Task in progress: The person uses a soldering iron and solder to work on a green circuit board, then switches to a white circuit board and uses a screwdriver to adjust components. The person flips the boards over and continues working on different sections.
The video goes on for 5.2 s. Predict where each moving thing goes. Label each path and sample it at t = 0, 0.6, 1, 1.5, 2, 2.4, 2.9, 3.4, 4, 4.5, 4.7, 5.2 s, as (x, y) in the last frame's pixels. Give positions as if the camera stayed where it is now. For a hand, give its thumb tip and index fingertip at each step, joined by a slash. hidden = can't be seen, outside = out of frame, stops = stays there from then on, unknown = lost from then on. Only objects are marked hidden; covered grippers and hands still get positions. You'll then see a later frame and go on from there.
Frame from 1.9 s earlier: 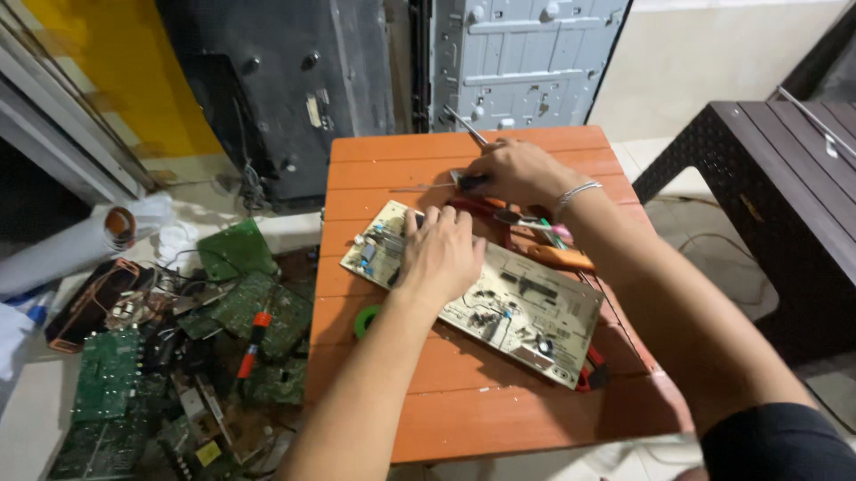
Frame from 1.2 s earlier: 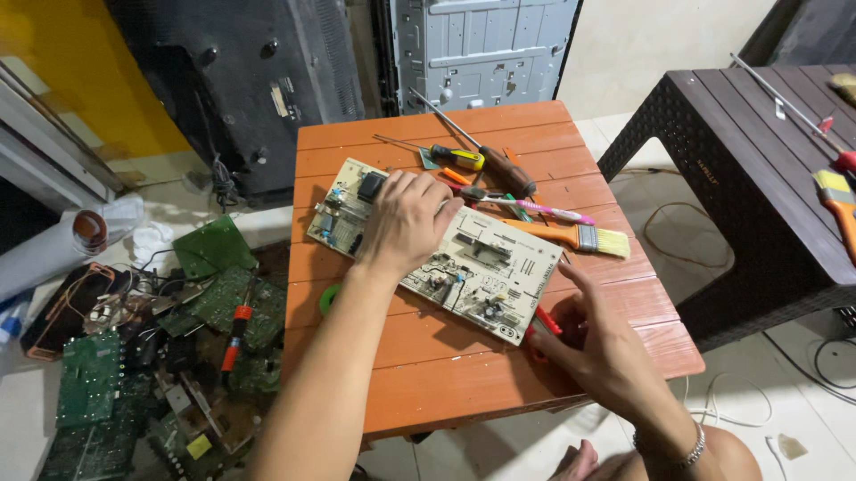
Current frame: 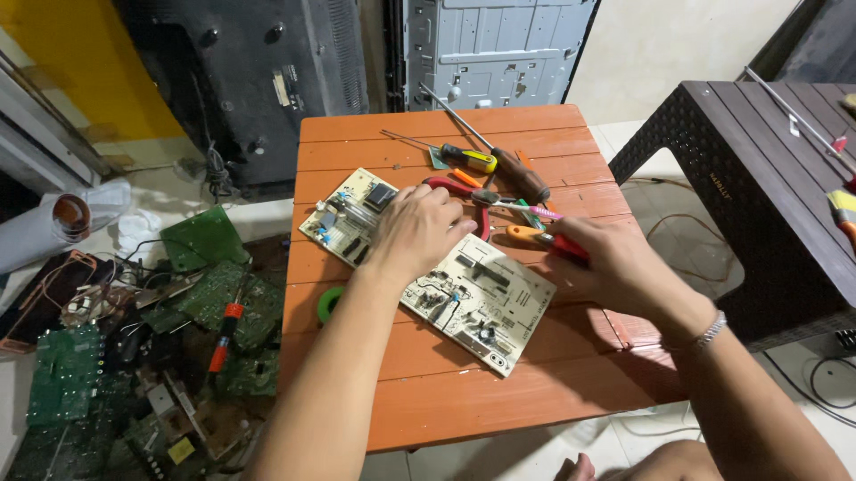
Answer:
white circuit board: (428, 271) (455, 245) (450, 221) (441, 219) stops
red utility knife: (578, 253) (584, 289) (594, 264) (560, 226) (566, 235) (560, 220) (567, 239) (560, 224) (559, 221) stops
left hand: (473, 226)/(453, 224) (424, 157)/(410, 139) (468, 229)/(464, 197) (491, 248)/(482, 208) (486, 291)/(484, 209) (492, 289)/(482, 209) (483, 289)/(479, 209) (480, 289)/(483, 210) (492, 294)/(478, 211) (499, 296)/(480, 212) (496, 296)/(480, 212) (490, 295)/(480, 211)
right hand: (550, 266)/(547, 240) (540, 275)/(534, 260) (553, 232)/(539, 212) (515, 256)/(505, 245) (509, 256)/(506, 248) (508, 246)/(503, 242) (507, 250)/(505, 243) (509, 256)/(505, 249) (511, 253)/(504, 250) (503, 250)/(503, 247) (504, 249)/(501, 242) (505, 248)/(501, 239)

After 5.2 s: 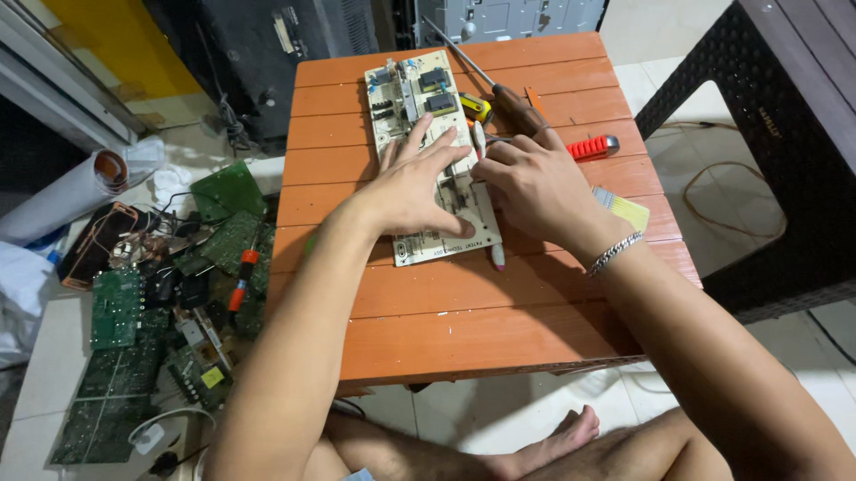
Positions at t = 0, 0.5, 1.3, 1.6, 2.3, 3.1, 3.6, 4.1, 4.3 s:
white circuit board: (428, 155) (429, 155) (428, 155) (430, 156) (427, 156) (434, 157) (470, 162) stops
red utility knife: (555, 155) (554, 151) (574, 191) (570, 184) (552, 149) (567, 175) (594, 165) stops
left hand: (474, 236)/(470, 150) (475, 232)/(471, 148) (483, 237)/(471, 149) (477, 237)/(469, 149) (474, 238)/(466, 153) (470, 200)/(447, 176) (506, 222)/(483, 187) (510, 237)/(491, 162) (508, 239)/(490, 160)
right hand: (497, 189)/(490, 179) (491, 188)/(488, 184) (495, 195)/(499, 182) (495, 194)/(501, 180) (492, 176)/(488, 162) (502, 187)/(501, 163) (528, 162)/(536, 139) (526, 171)/(527, 165) (531, 179)/(532, 174)

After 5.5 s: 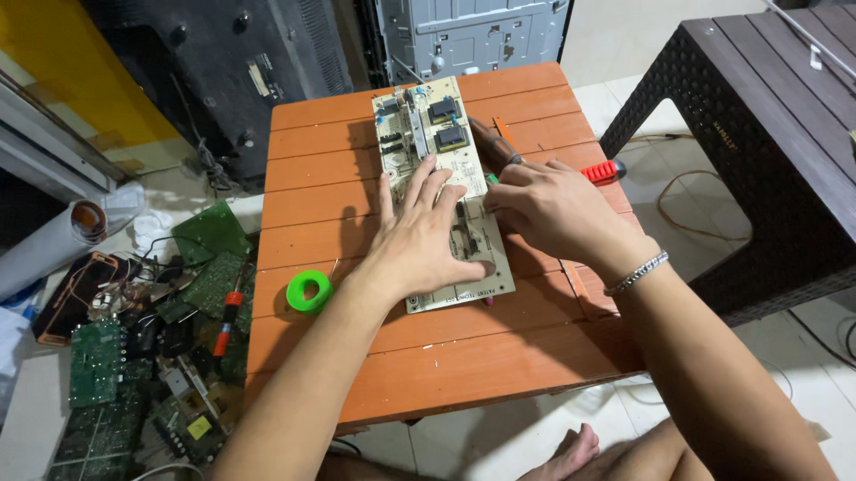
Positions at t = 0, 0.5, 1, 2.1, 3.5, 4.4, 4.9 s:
white circuit board: (439, 192) (443, 192) (440, 193) (441, 192) (452, 191) (469, 213) (470, 212)
red utility knife: (562, 184) (565, 189) (573, 189) (568, 194) (604, 142) (536, 217) (532, 216)
left hand: (480, 271)/(464, 194) (482, 271)/(468, 196) (482, 271)/(466, 196) (480, 271)/(466, 195) (430, 181)/(428, 153) (454, 201)/(420, 179) (459, 205)/(430, 170)
right hand: (501, 215)/(504, 209) (500, 215)/(510, 213) (505, 211)/(510, 209) (501, 216)/(509, 212) (579, 115)/(568, 103) (476, 234)/(482, 237) (470, 241)/(474, 246)

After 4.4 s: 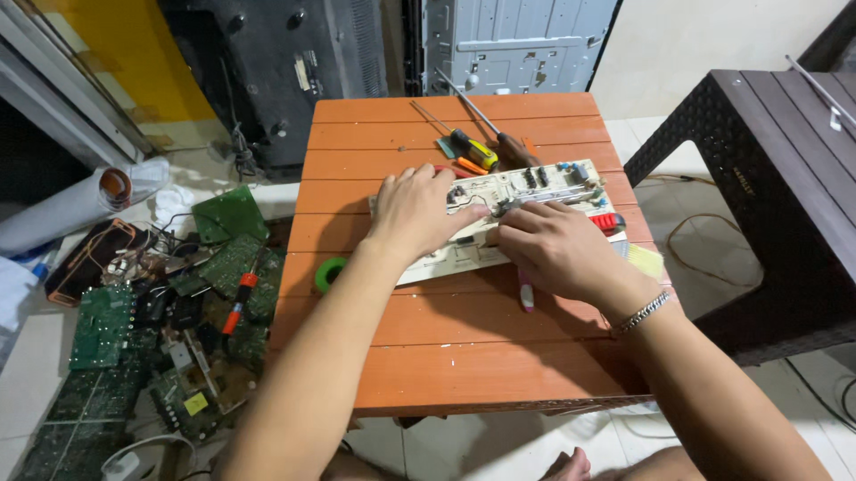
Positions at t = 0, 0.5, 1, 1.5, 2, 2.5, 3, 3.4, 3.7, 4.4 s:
white circuit board: (495, 223) (496, 222) (497, 222) (496, 222) (496, 222) (496, 222) (492, 222) (490, 224) (479, 211) (486, 147)
red utility knife: (562, 232) (558, 232) (559, 233) (559, 236) (561, 238) (562, 239) (560, 241) (555, 253) (578, 202) (561, 212)
left hand: (483, 209)/(451, 185) (487, 214)/(460, 178) (487, 214)/(461, 177) (488, 212)/(461, 177) (489, 214)/(460, 178) (490, 215)/(460, 178) (485, 215)/(450, 185) (485, 215)/(441, 193) (469, 195)/(423, 201) (467, 189)/(427, 166)
right hand: (502, 242)/(507, 246) (495, 249)/(497, 254) (493, 244)/(497, 254) (494, 245)/(496, 248) (496, 244)/(500, 249) (495, 244)/(500, 249) (495, 255)/(497, 256) (492, 243)/(497, 246) (556, 194)/(551, 176) (521, 201)/(516, 185)

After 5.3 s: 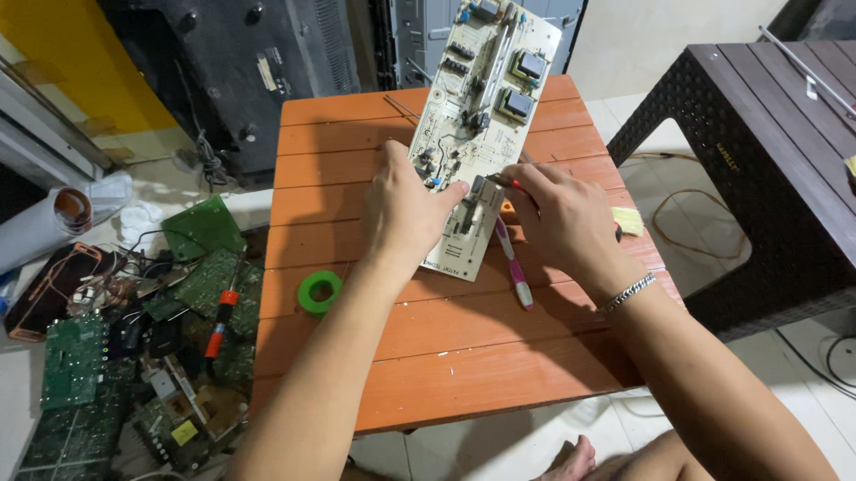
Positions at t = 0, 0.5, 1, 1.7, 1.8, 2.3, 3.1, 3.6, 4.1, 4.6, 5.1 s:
white circuit board: (476, 140) (477, 140) (477, 139) (485, 144) (488, 143) (478, 145) (484, 144) (484, 143) (480, 144) (442, 106) (390, 83)
red utility knife: (551, 203) (543, 211) (543, 211) (570, 174) (569, 172) (559, 170) (559, 168) (569, 201) (571, 204) (566, 207) (556, 203)
left hand: (457, 186)/(407, 156) (458, 185)/(406, 151) (457, 186)/(402, 151) (462, 188)/(418, 158) (468, 190)/(423, 163) (466, 189)/(423, 164) (464, 189)/(422, 164) (463, 188)/(422, 162) (459, 188)/(419, 164) (434, 143)/(388, 148) (405, 124)/(388, 132)
right hand: (511, 189)/(504, 177) (502, 200)/(496, 191) (504, 204)/(501, 195) (511, 194)/(512, 199) (508, 196)/(510, 199) (504, 194)/(503, 195) (510, 195)/(510, 202) (519, 193)/(517, 194) (517, 210)/(512, 212) (523, 197)/(513, 190) (510, 193)/(501, 181)

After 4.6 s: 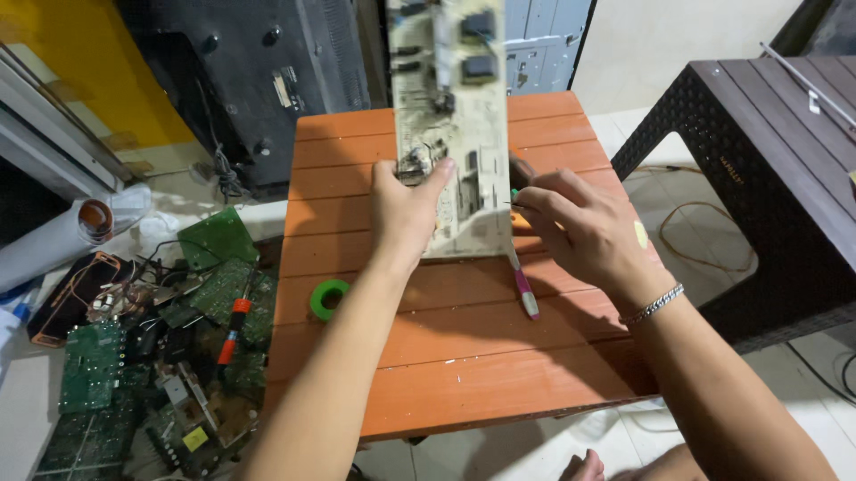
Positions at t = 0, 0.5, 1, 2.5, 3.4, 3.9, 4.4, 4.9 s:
white circuit board: (452, 123) (404, 103) (474, 144) (463, 151) (451, 127) (408, 114) (386, 105) (381, 98)
red utility knife: (572, 219) (562, 216) (581, 199) (572, 223) (567, 225) (586, 209) (559, 219) (554, 215)
left hand: (445, 159)/(401, 163) (418, 141)/(401, 148) (474, 183)/(452, 172) (461, 182)/(441, 180) (453, 170)/(431, 162) (425, 154)/(401, 153) (439, 161)/(374, 161) (437, 158)/(381, 151)
right hand: (531, 210)/(520, 203) (518, 206)/(509, 194) (538, 202)/(527, 197) (526, 222)/(526, 205) (519, 217)/(522, 204) (541, 191)/(538, 177) (509, 198)/(513, 195) (507, 207)/(502, 196)

